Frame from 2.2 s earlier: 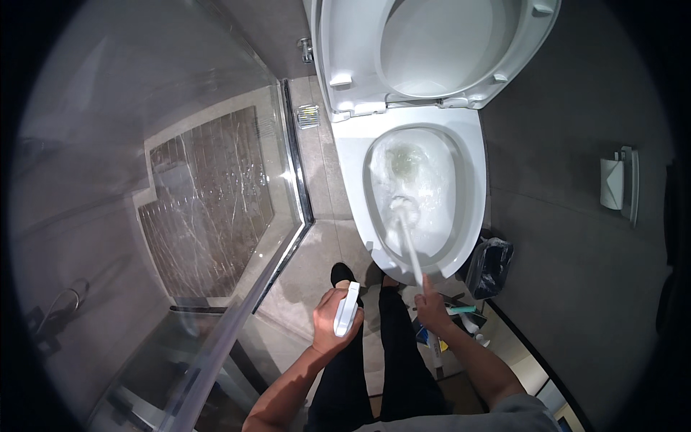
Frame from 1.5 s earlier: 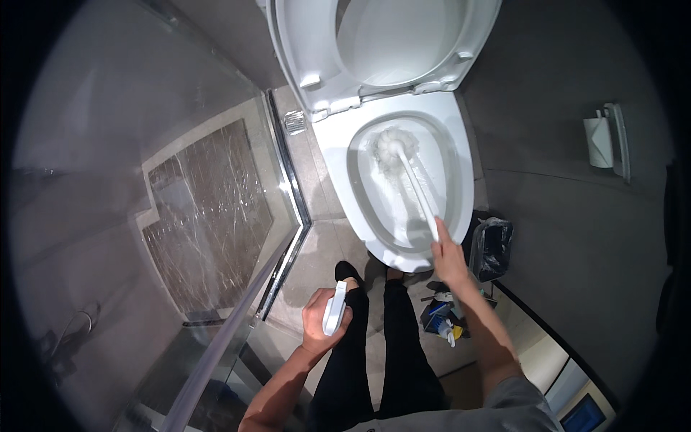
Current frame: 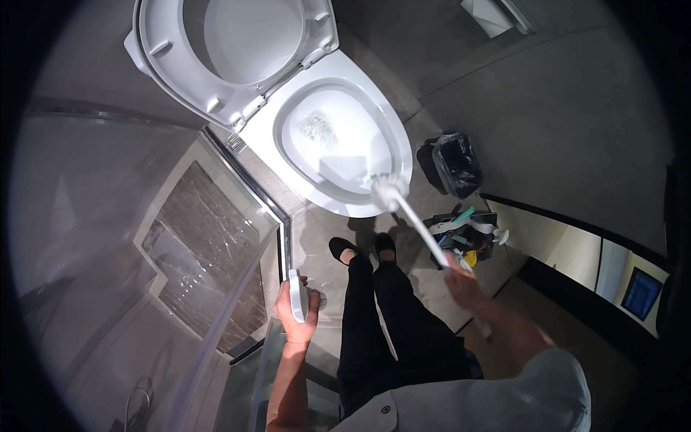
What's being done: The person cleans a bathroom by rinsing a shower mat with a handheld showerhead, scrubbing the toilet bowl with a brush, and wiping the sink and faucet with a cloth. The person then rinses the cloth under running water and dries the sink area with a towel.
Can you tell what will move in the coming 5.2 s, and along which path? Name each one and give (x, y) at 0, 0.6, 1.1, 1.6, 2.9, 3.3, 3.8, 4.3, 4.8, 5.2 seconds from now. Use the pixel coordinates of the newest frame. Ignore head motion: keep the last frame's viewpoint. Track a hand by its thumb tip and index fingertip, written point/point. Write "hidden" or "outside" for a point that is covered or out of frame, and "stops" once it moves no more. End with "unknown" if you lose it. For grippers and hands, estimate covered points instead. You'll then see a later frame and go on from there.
white toilet brush: (430, 244) (415, 254) (352, 218) (291, 136) (343, 104) (306, 96) (459, 124) (382, 99) (339, 187) (429, 160)
spray bottle of blue cleaner: (303, 297) (295, 290) (293, 293) (290, 296) (366, 188) (189, 171) (298, 229) (314, 228) (294, 251) (299, 269)
white toilet seat: (240, 45) (240, 45) (240, 45) (240, 45) (228, 37) (249, 40) (336, 139) stops
left hand: (313, 294)/(304, 281) (305, 288)/(298, 275) (304, 290)/(295, 279) (303, 293)/(292, 283) (361, 180)/(338, 171) (161, 147)/(124, 144) (322, 222)/(305, 199) (330, 213)/(312, 197) (301, 243)/(282, 233) (304, 261)/(287, 249)
right hand: (446, 274)/(445, 249) (430, 284)/(428, 260) (378, 255)/(375, 229) (356, 156)/(317, 129) (394, 121)/(372, 96) (356, 113)/(323, 89) (494, 163)/(483, 136) (421, 115)/(400, 94) (381, 206)/(364, 185) (458, 185)/(449, 158)

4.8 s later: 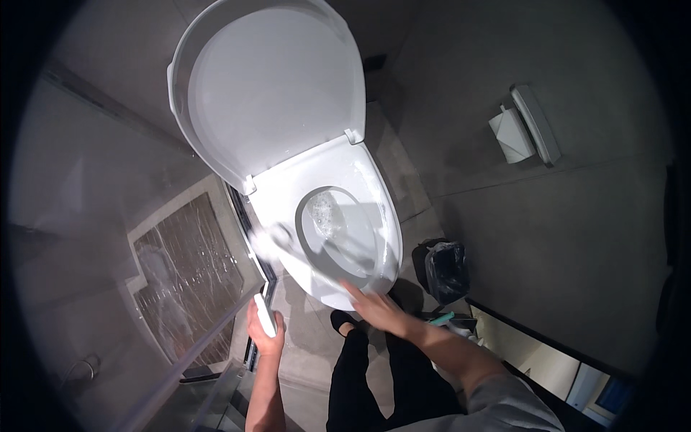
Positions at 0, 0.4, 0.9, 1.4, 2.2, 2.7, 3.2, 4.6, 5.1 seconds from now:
white toilet brush: (324, 275) (416, 270) (337, 271) (355, 232) (356, 240) (363, 257) (359, 242) (347, 288) (364, 208)
spray bottle of blue cleaner: (267, 320) (266, 337) (291, 346) (308, 343) (291, 361) (292, 368) (302, 368) (281, 384) (296, 375)
left hand: (275, 314)/(261, 301) (273, 331)/(261, 316) (298, 342)/(284, 328) (312, 342)/(297, 333) (296, 357)/(279, 345) (297, 364)/(282, 355) (307, 366)/(293, 356) (287, 381)/(273, 369) (300, 372)/(286, 361)
right hand: (357, 302)/(347, 280) (436, 299)/(434, 272) (326, 264)/(324, 264) (352, 232)/(349, 221) (359, 250)/(351, 230) (361, 266)/(356, 248) (363, 245)/(353, 226) (335, 283)/(333, 264) (388, 223)/(368, 206)

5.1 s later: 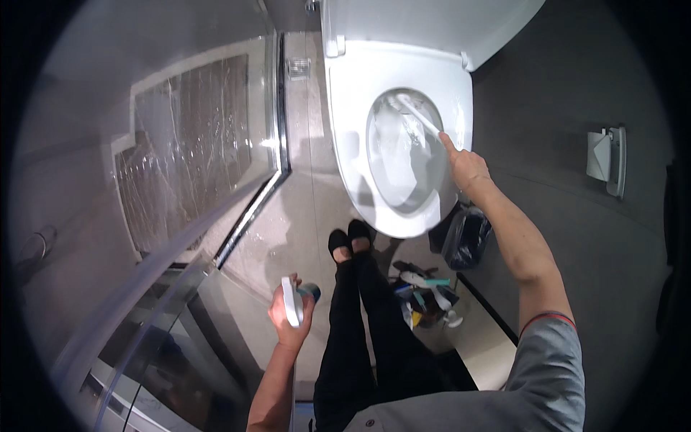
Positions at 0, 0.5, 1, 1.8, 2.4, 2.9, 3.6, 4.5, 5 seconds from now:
white toilet brush: (441, 135) (407, 164) (426, 190) (416, 256) (311, 196) (347, 205) (413, 234) (456, 85) (430, 198)
spray bottle of blue cleaner: (301, 297) (298, 293) (296, 318) (249, 344) (265, 326) (273, 315) (328, 300) (371, 275) (379, 277)
left hand: (307, 294)/(294, 276) (305, 293)/(291, 277) (303, 315)/(286, 298) (257, 342)/(243, 326) (269, 327)/(255, 315) (276, 320)/(263, 307) (334, 305)/(325, 287) (377, 279)/(373, 265) (382, 286)/(377, 269)
right hand: (458, 162)/(445, 135) (405, 165)/(404, 146) (430, 221)/(435, 193) (415, 266)/(422, 242) (312, 206)/(320, 186) (353, 218)/(354, 199) (405, 251)/(415, 238) (454, 93)/(457, 82) (422, 228)/(425, 216)

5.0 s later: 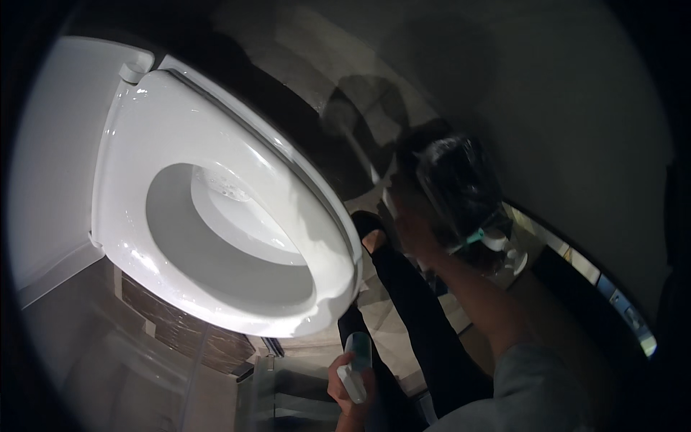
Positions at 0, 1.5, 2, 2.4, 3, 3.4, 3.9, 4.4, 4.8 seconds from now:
white toilet brush: (376, 180) (501, 300) (500, 300) (500, 300) (500, 300) hidden hidden hidden hidden
spray bottle of blue cleaner: (356, 362) (507, 299) (510, 282) (493, 330) outside (60, 372) hidden hidden hidden
brown cloth: hidden (522, 285) (524, 283) (567, 334) hidden hidden outside (141, 1) hidden
left hand: (368, 367)/(349, 357) (507, 303)/(512, 284) (511, 286)/(513, 266) (495, 334)/(494, 313) outside unknown
right hand: (399, 220)/(393, 198) (494, 310)/(499, 297) (478, 271)/(482, 264) (531, 329)/(530, 316) (515, 267)/(490, 249) outside outside (172, 21)/(175, 20) outside

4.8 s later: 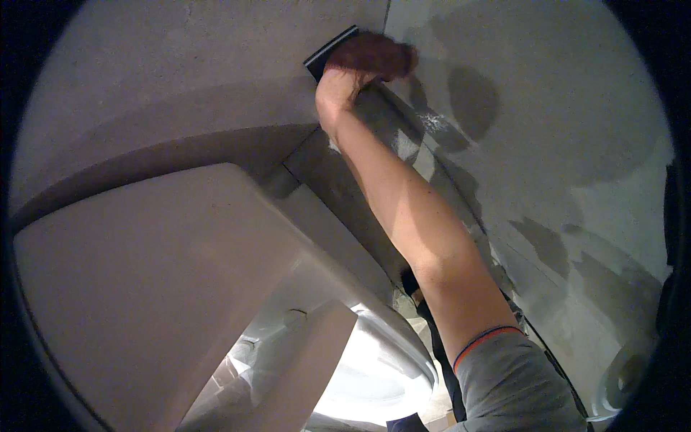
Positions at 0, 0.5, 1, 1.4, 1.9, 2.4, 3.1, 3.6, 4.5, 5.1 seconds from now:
spray bottle of blue cleaner: hidden hidden hidden hidden (190, 411) outside outside outside outside outside
brown cloth: (369, 57) (356, 73) (363, 46) (346, 63) (295, 273) (414, 373) outside outside outside outside
left hand: (150, 429)/(142, 425) (147, 429)/(135, 426) (153, 429)/(135, 429) (158, 425)/(135, 426) (166, 417)/(136, 422) outside outside outside outside outside
right hand: (337, 57)/(340, 48) (314, 76)/(315, 80) (318, 68)/(335, 61) (311, 76)/(322, 60) (306, 237)/(299, 216) (421, 337)/(422, 321) outside outside outside outside

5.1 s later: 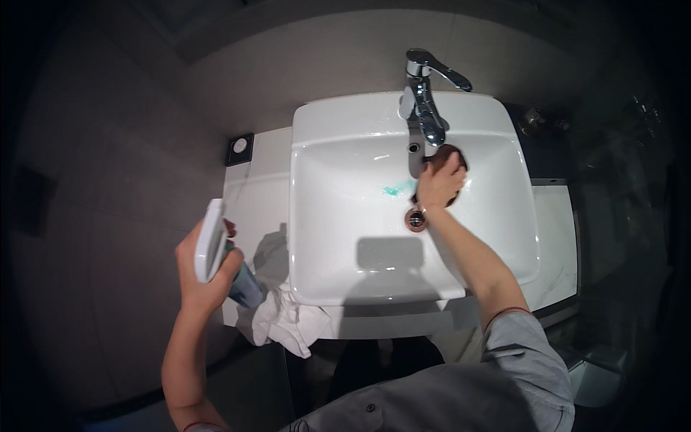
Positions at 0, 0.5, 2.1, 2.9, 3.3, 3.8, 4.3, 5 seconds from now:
spray bottle of blue cleaner: (233, 272) (226, 217) stops
brown cloth: (443, 171) (452, 241) (481, 216) (412, 56) (453, 169) (446, 221) (317, 123) (450, 116)
left hand: (234, 254)/(230, 232) (218, 202)/(201, 190) (431, 203)/(436, 192) (423, 169)/(426, 161) (383, 175)/(388, 171) (388, 207)/(387, 198) (329, 130)/(307, 110) (478, 117)/(463, 88)
right hand: (422, 165)/(448, 151) (450, 266)/(444, 244) (490, 208)/(492, 201) (416, 61)/(410, 46) (436, 133)/(437, 115) (437, 213)/(436, 187) (438, 180)/(436, 166) (504, 227)/(499, 219)

